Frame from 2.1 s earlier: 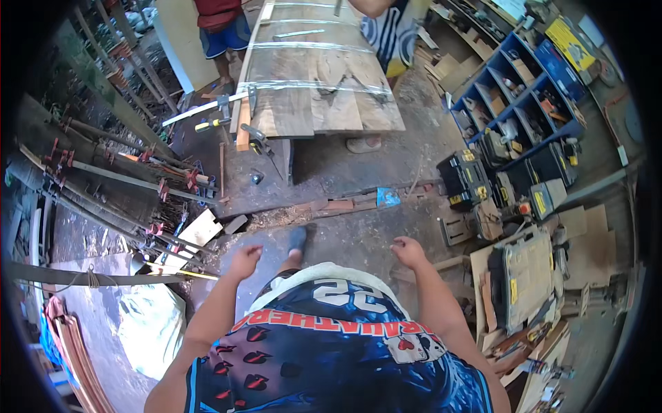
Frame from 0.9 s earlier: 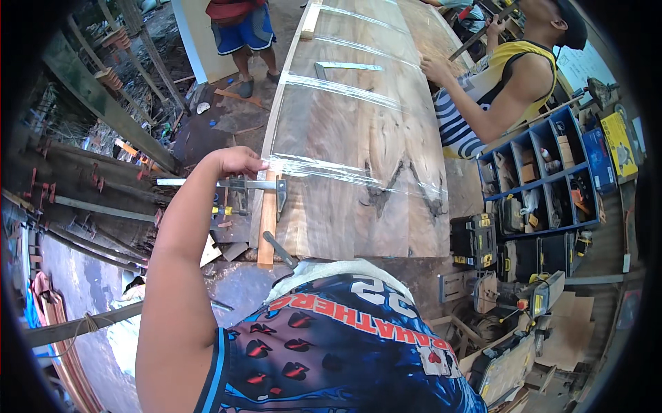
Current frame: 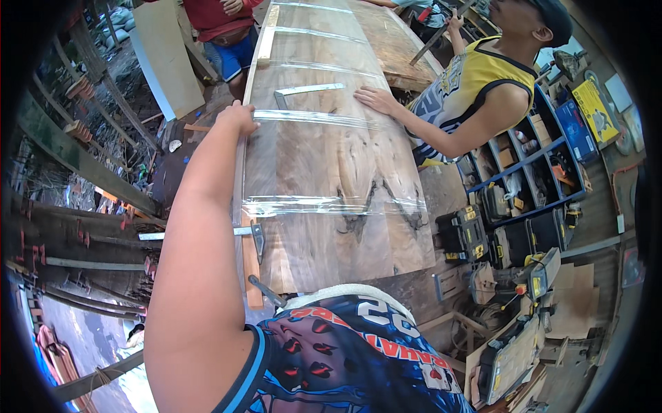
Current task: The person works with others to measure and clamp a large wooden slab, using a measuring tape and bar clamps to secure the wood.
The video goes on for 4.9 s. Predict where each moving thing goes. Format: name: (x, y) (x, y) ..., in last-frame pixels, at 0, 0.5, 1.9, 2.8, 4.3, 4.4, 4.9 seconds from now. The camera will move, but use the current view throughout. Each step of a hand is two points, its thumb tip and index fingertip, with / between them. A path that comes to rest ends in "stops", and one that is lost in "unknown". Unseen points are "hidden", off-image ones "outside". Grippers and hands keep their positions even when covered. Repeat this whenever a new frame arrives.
left hand: (256, 127)/(251, 110) (256, 126)/(251, 106) (251, 132)/(244, 108) (242, 256)/(222, 243) (246, 256)/(236, 245) stops
right hand: (401, 338)/(403, 339) (398, 349)/(399, 346) (408, 336)/(409, 337) (414, 222)/(433, 217) (414, 228)/(430, 223) stops

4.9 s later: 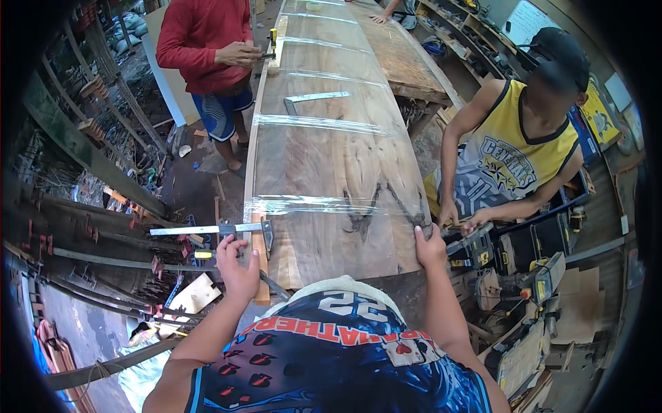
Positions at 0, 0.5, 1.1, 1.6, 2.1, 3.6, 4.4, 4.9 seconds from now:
left hand: (252, 254)/(243, 245) (253, 254)/(244, 245) (254, 254)/(245, 244) (253, 255)/(244, 245) (245, 252)/(238, 244) (254, 256)/(245, 247) (259, 256)/(248, 242) (279, 262)/(261, 236)
right hand: (417, 229)/(434, 224) (417, 228)/(435, 223) (417, 227)/(434, 224) (418, 231)/(436, 226) (401, 236)/(427, 215) (409, 235)/(429, 216) stops

